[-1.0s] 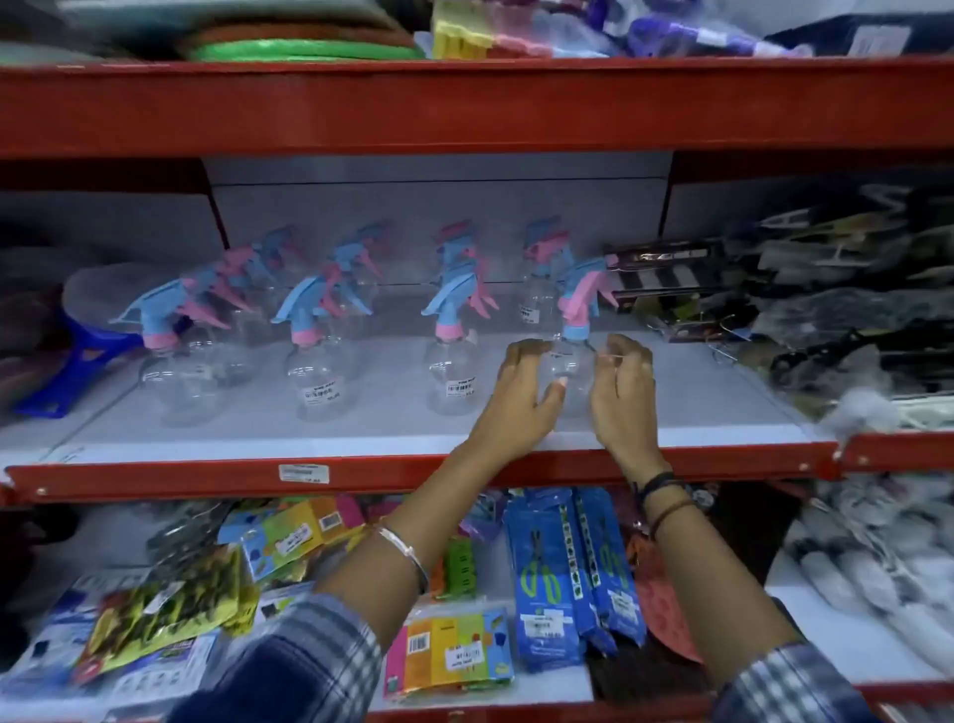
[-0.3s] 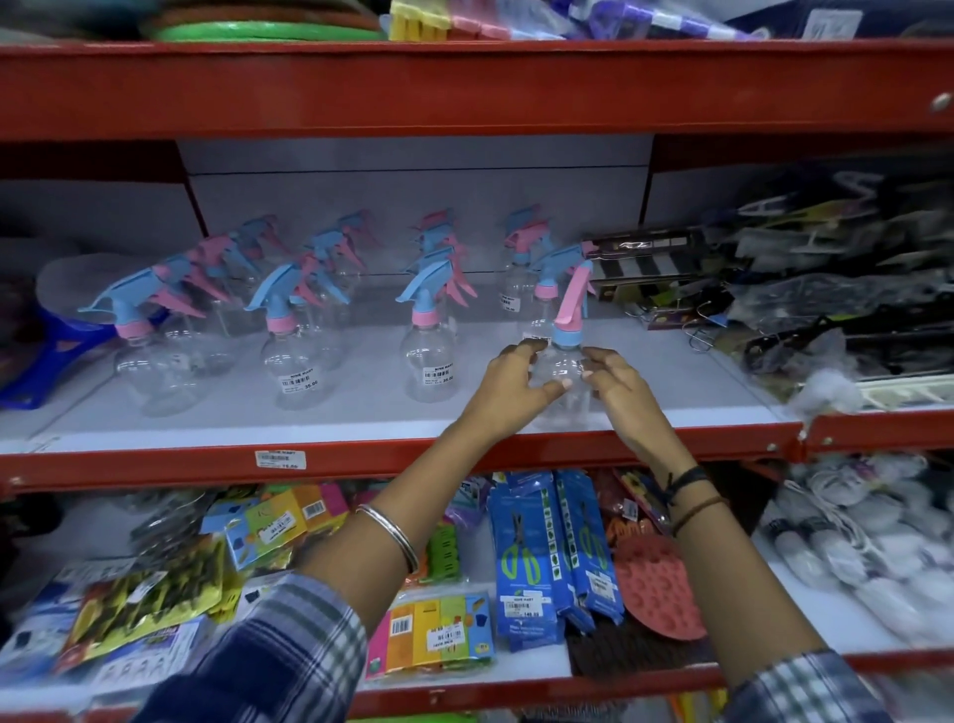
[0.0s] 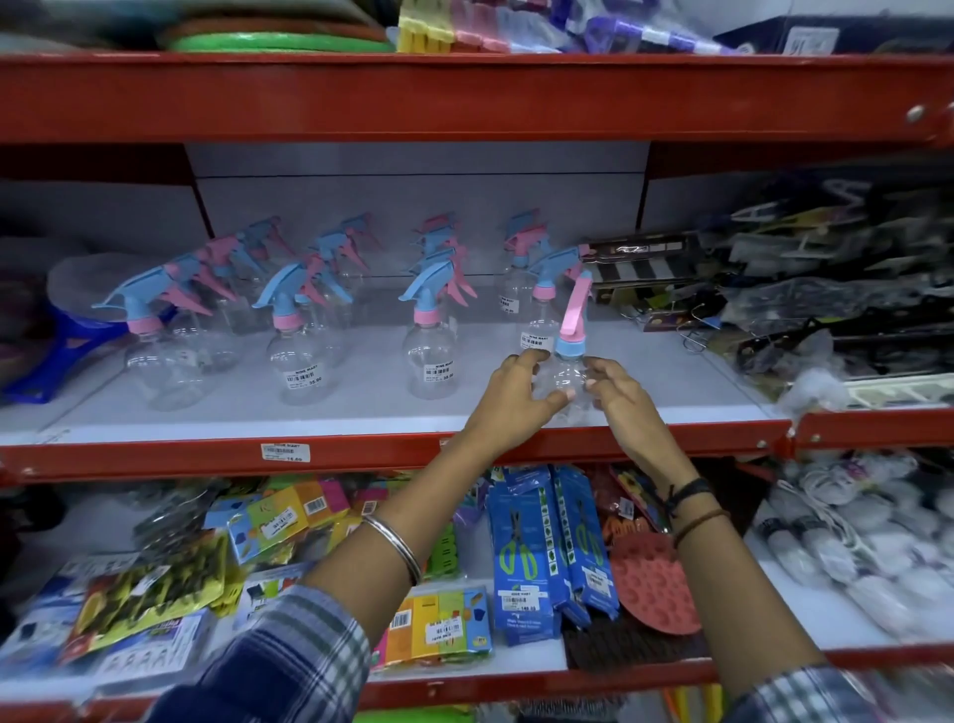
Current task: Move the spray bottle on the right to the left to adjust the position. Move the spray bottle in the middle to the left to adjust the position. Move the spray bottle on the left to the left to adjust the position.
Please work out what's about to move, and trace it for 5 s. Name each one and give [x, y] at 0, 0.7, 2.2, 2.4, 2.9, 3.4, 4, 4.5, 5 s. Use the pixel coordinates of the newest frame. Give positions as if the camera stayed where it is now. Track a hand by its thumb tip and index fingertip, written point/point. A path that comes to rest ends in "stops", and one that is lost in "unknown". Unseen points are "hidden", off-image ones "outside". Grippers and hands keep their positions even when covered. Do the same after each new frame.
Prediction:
clear spray bottle with blue head: [429, 337] [425, 336] [415, 370] stops
clear spray bottle with blue head: [294, 340] [294, 340] [294, 340] [292, 340] [270, 366] [261, 374] stops
clear spray bottle with blue head: [155, 344] [155, 344] [155, 344] [155, 344] [155, 344] [155, 344] [154, 344] [125, 373] [97, 377]
left hand: [572, 387]/[548, 349] [422, 343]/[395, 325] [248, 361]/[238, 343] [283, 358]/[265, 330] [257, 387]/[255, 357] [91, 358]/[97, 355] [145, 356]/[147, 335] [107, 386]/[118, 361] outside/[76, 373]
right hand: [590, 379]/[573, 360] [444, 343]/[449, 336] [290, 360]/[306, 357] [298, 345]/[324, 341] [280, 372]/[297, 371] [176, 379]/[217, 368] [145, 362]/[169, 356] [119, 391]/[141, 389] [132, 362]/[106, 381]

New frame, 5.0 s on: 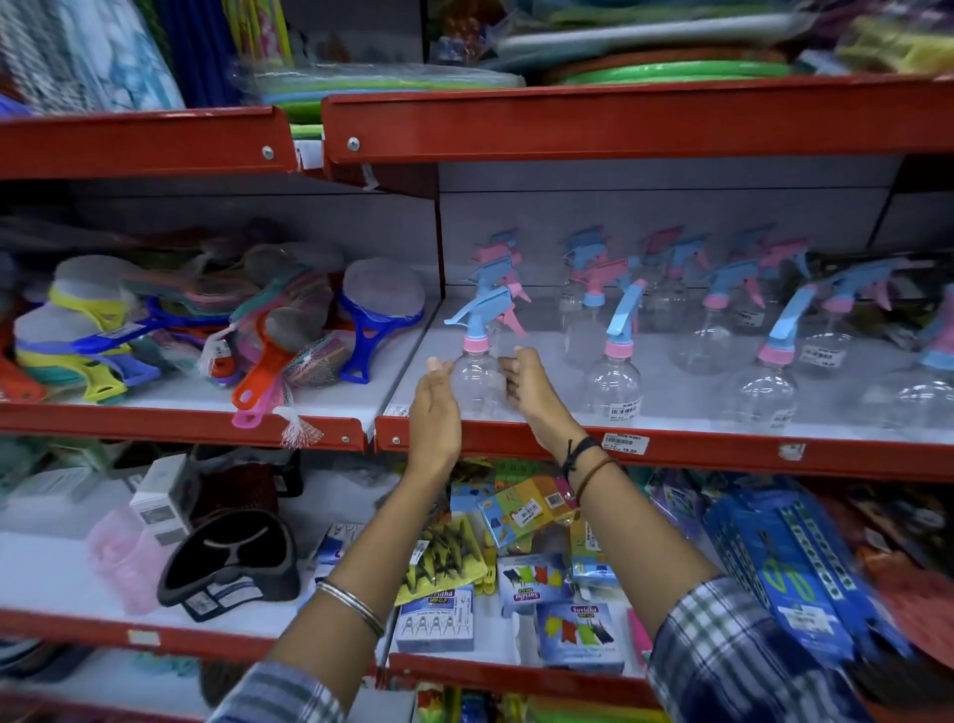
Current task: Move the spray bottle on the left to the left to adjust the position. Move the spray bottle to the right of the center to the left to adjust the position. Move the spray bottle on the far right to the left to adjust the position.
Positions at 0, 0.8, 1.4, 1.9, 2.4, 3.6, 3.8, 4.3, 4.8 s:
left hand: [434, 357]/[455, 358] [446, 365]/[466, 352] [597, 363]/[605, 362] [596, 340]/[601, 350] [588, 355]/[594, 354] [781, 345]/[760, 365] [794, 370]/[793, 376] outside/[924, 388] outside/[901, 370]
right hand: [514, 350]/[482, 366] [552, 367]/[518, 364] [677, 332]/[618, 357] [700, 344]/[635, 362] [698, 358]/[639, 381] [893, 353]/[793, 374] [933, 360]/[841, 391] outside outside

